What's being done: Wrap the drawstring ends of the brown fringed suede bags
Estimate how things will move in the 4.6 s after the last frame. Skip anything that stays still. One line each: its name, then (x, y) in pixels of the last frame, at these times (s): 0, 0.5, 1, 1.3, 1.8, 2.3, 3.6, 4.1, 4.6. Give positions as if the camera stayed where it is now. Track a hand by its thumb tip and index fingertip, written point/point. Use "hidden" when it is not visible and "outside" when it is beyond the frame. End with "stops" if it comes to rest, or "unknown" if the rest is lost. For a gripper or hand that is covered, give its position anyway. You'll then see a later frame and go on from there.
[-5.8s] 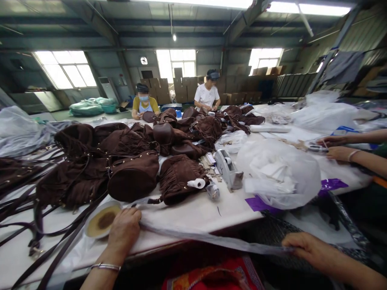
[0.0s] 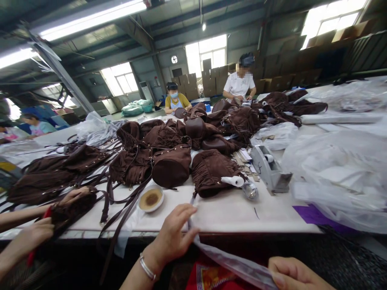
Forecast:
brown bag strap in translucent plastic sleeve: (227, 259) (224, 252) (237, 248) (218, 248) (232, 250) (234, 245) (233, 241) (206, 257) (202, 247)
left hand: (197, 229)/(197, 210) (181, 226)/(179, 232) (234, 263)/(231, 246) (183, 239)/(178, 246) (226, 252)/(225, 263) (236, 249)/(240, 261) (232, 251)/(234, 255) (181, 281)/outside (169, 266)/(172, 249)

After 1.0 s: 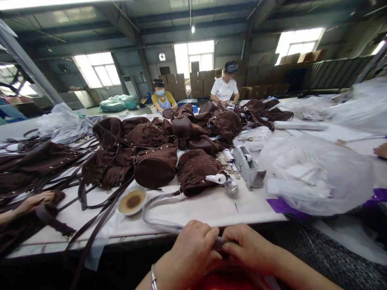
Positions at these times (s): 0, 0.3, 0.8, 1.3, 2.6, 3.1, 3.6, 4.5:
brown bag strap in translucent plastic sleeve: (219, 242) (201, 245) (215, 244) (217, 240) (215, 236) (190, 256) (186, 246) (218, 219)
left hand: (216, 257)/(214, 241) (166, 240)/(162, 248) (209, 248)/(208, 258) (218, 243)/(221, 254) (214, 245)/(217, 250) (163, 283)/outside (151, 270)/(154, 252) (212, 233)/(217, 236)
right hand: (230, 252)/(231, 260) (264, 268)/(257, 267) (227, 251)/(222, 247) (225, 241)/(225, 239) (222, 239)/(222, 233) (252, 212)/(257, 216) (253, 204)/(255, 212) (220, 205)/(219, 213)

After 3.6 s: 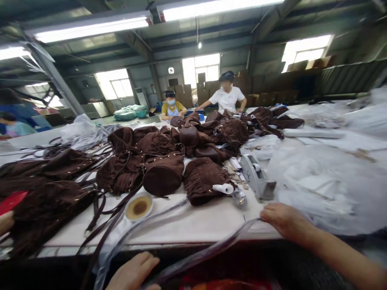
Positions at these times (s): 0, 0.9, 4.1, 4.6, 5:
brown bag strap in translucent plastic sleeve: (193, 258) (227, 231) (219, 216) stops
left hand: (158, 280)/(161, 261) (220, 247)/(225, 251) unknown
right hand: (264, 217)/(267, 226) (229, 217)/(228, 225) (220, 221)/(225, 225) (223, 221)/(221, 222) (224, 223)/(224, 223)

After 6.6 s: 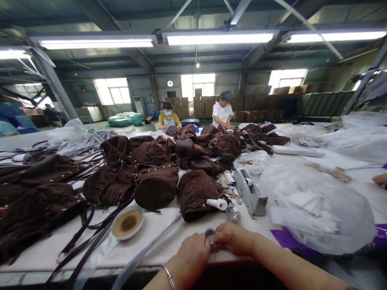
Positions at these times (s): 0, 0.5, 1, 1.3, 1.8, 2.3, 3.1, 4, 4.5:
left hand: (203, 249)/(207, 249) (205, 251)/(208, 246) (206, 253)/(208, 247) (209, 247)/(213, 243) (204, 250)/(207, 249) (207, 254)/(208, 247) (210, 261)/(208, 252) (204, 249)/(207, 246) (206, 247)/(206, 241)

